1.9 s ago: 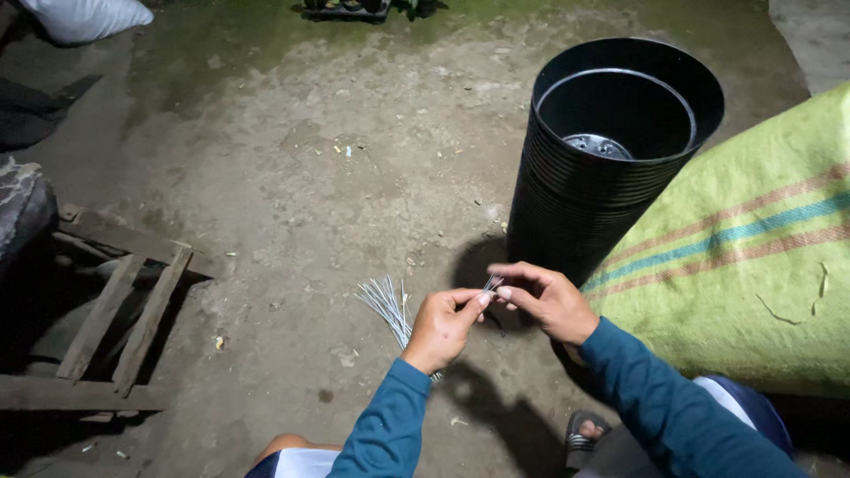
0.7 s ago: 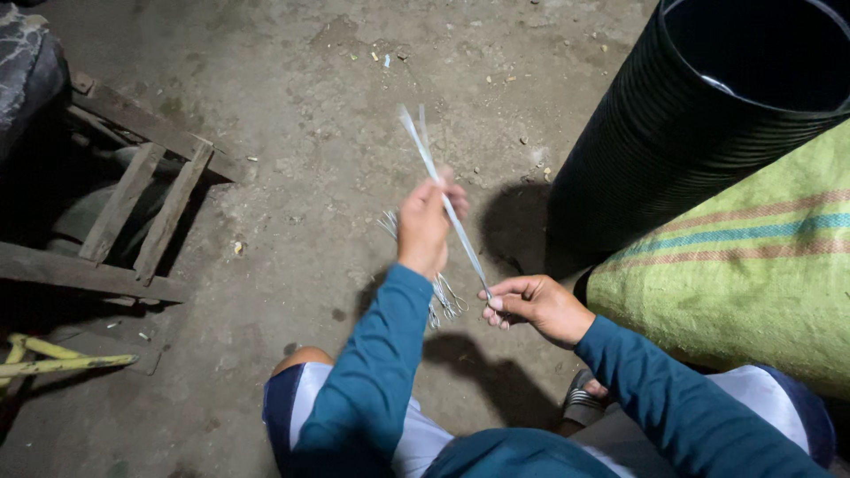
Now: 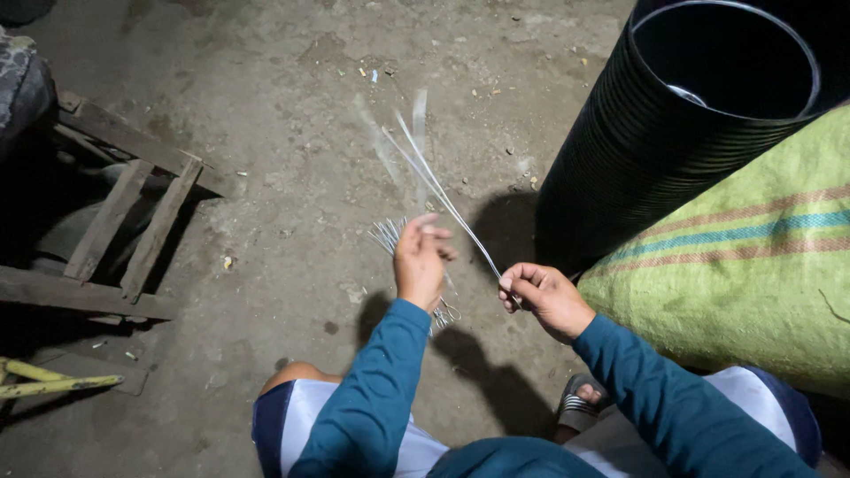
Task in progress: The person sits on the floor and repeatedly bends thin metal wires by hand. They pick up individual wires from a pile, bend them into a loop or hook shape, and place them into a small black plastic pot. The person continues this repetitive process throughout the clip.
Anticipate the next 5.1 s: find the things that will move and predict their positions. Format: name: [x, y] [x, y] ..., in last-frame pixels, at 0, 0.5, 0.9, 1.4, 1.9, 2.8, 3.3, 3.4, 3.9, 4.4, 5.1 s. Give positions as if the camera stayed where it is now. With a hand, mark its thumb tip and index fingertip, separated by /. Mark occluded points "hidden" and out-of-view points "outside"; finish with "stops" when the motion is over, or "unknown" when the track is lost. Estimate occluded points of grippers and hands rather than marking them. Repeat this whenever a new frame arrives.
small bunch of thin metal wires: [454, 215] [461, 209] [443, 221] [461, 237] [529, 247] [530, 269] [521, 263] [510, 252] [487, 224] [466, 243] [474, 256]
left hand: [430, 227]/[434, 215] [468, 236]/[473, 227] [433, 204]/[441, 205] [463, 222]/[467, 220] [516, 266]/[514, 263] [519, 285]/[518, 280] [514, 278]/[509, 275] [510, 275]/[509, 271] [476, 250]/[486, 238] [462, 237]/[469, 233] [472, 231]/[476, 229]
right hand: [506, 281]/[506, 289] [492, 288]/[489, 295] [470, 353]/[467, 362] [471, 355]/[468, 350] [542, 268]/[530, 242] [535, 285]/[537, 282] [525, 280]/[532, 271] [514, 277]/[532, 274] [540, 246]/[540, 213] [483, 326]/[488, 334] [485, 348]/[483, 340]

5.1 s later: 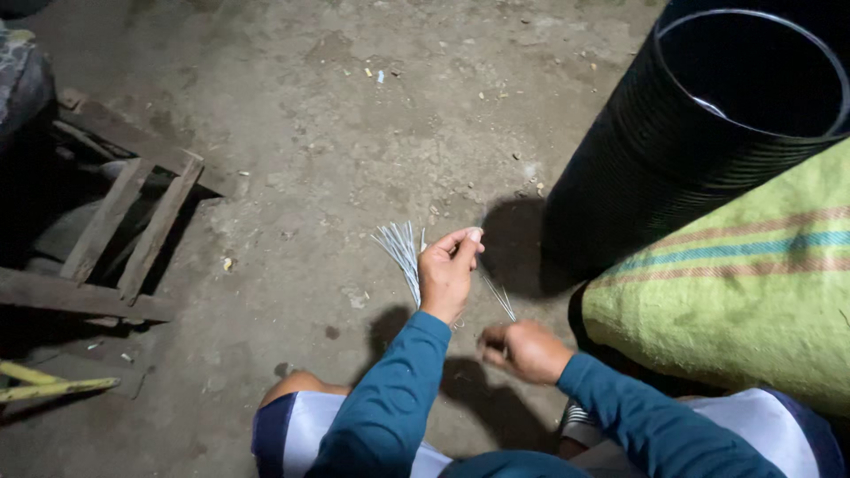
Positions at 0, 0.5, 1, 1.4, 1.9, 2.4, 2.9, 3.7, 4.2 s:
small bunch of thin metal wires: [475, 259] [524, 276] [516, 273] [513, 322] [521, 319] stops
large bunch of thin metal wires: [405, 259] [405, 259] [405, 259] [405, 259] [405, 259] [419, 236] [403, 246] [527, 205] [512, 220]
left hand: [477, 235]/[481, 232] [520, 278]/[518, 271] [513, 270]/[514, 264] [515, 299]/[511, 287] [430, 308]/[412, 301] [427, 300]/[421, 305] [417, 264]/[422, 270] [514, 261]/[512, 251] [502, 272]/[502, 253]
right hand: [487, 353]/[485, 345] [531, 279]/[531, 270] [523, 275]/[530, 271] [535, 259]/[535, 224] [529, 268]/[534, 237] [520, 286]/[518, 257] [527, 303]/[518, 275] [521, 276]/[504, 277] [515, 287]/[505, 292]

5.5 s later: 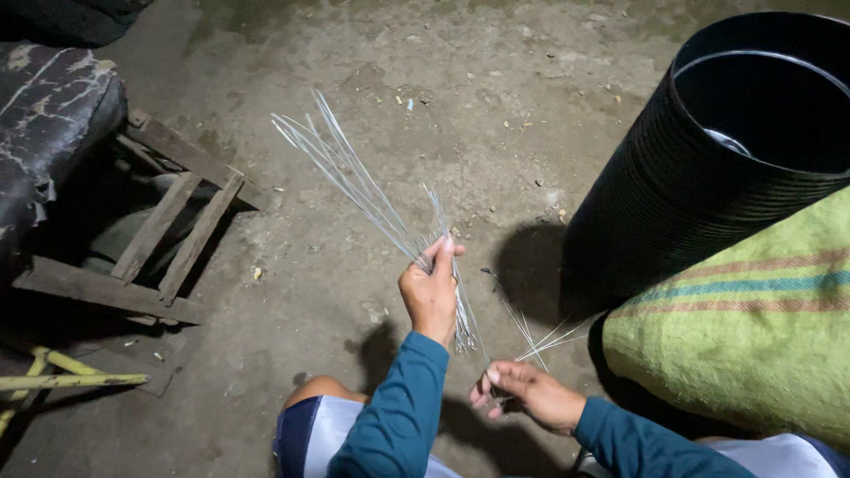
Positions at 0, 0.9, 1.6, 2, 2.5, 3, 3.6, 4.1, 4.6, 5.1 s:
large bunch of thin metal wires: [382, 212] [390, 210] [443, 211] [418, 200] [417, 204] [502, 266] [577, 272] [523, 257] [499, 234] [434, 217]
left hand: [446, 244]/[454, 240] [459, 244]/[463, 241] [483, 261]/[488, 264] [469, 249]/[473, 248] [467, 251]/[475, 247] [519, 289]/[523, 289] [542, 325]/[537, 323] [520, 307]/[528, 303] [507, 293]/[516, 279] [459, 249]/[464, 241]
right hand: [493, 373]/[483, 391] [494, 376]/[485, 380] [516, 327]/[510, 332] [501, 380]/[500, 389] [495, 393]/[496, 401] [550, 307]/[538, 286] [555, 327]/[555, 318] [534, 317]/[541, 317] [521, 319]/[524, 315] [507, 361]/[502, 371]

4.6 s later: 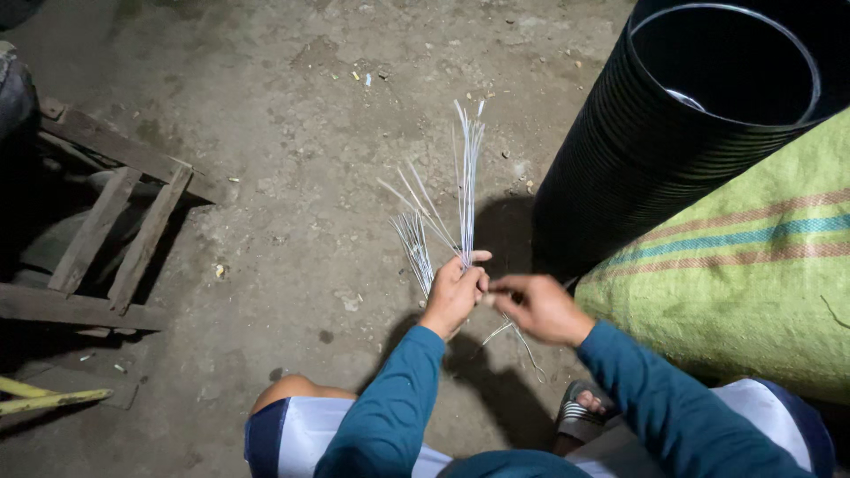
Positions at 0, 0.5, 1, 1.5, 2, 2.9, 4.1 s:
large bunch of thin metal wires: [467, 212] [399, 199] [407, 192] [501, 218] [487, 216] [549, 237] [437, 202]
left hand: [479, 271]/[487, 257] [427, 230]/[432, 222] [440, 232]/[449, 230] [504, 275]/[509, 283] [500, 273]/[505, 281] [512, 301]/[512, 303] [460, 241]/[471, 236]
right hand: [493, 297]/[496, 292] [483, 339]/[478, 349] [487, 361]/[485, 357] [515, 262]/[509, 264] [523, 262]/[510, 256] [530, 300]/[526, 299] [501, 297]/[499, 297]

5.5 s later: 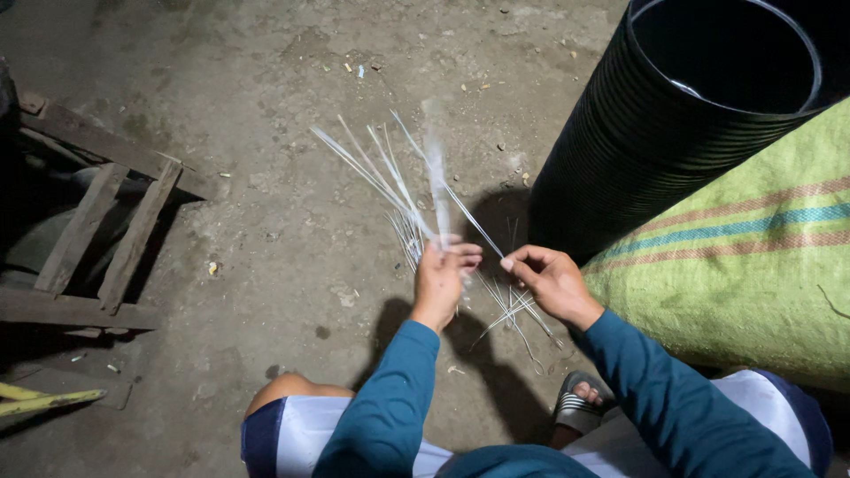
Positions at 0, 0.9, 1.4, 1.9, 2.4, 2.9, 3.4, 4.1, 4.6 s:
large bunch of thin metal wires: [409, 210] [335, 191] [357, 188] [521, 216] [518, 223] [438, 201] [436, 221] [383, 199] [355, 193]
left hand: [456, 248]/[456, 237] [387, 215]/[395, 209] [411, 219]/[421, 220] [496, 272]/[499, 278] [495, 278]/[497, 277] [471, 248]/[477, 245] [456, 246]/[473, 228] [451, 240]/[457, 234] [428, 223]/[437, 219]
right hand: [506, 265]/[504, 268] [468, 339]/[467, 348] [471, 360]/[475, 361] [511, 274]/[504, 250] [503, 283]/[513, 273] [486, 293]/[490, 282] [505, 265]/[507, 263] [473, 305]/[475, 310] [469, 357]/[476, 358]

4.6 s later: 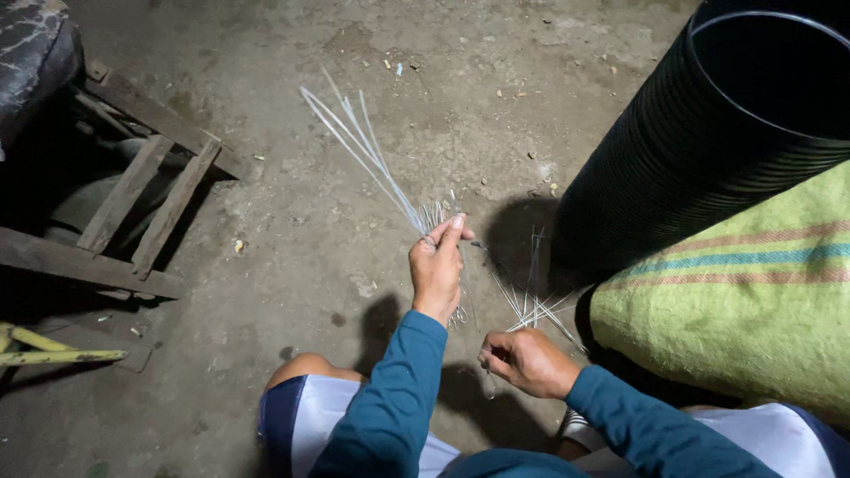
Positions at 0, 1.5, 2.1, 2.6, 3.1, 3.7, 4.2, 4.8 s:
large bunch of thin metal wires: [389, 186] [567, 227] [476, 239] [451, 208] [458, 214] [391, 190] [450, 240] [571, 236]
left hand: [458, 223]/[467, 220] [526, 295]/[524, 296] [494, 239]/[497, 236] [463, 228]/[483, 213] [478, 240]/[488, 227] [443, 214]/[456, 223] [468, 225]/[479, 221] [531, 288]/[527, 288]
right hand: [484, 360]/[491, 362] [542, 295]/[545, 293] [509, 293]/[509, 280] [541, 262]/[559, 243] [526, 274]/[519, 280] [497, 341]/[493, 347] [499, 348]/[499, 343] [547, 284]/[541, 284]

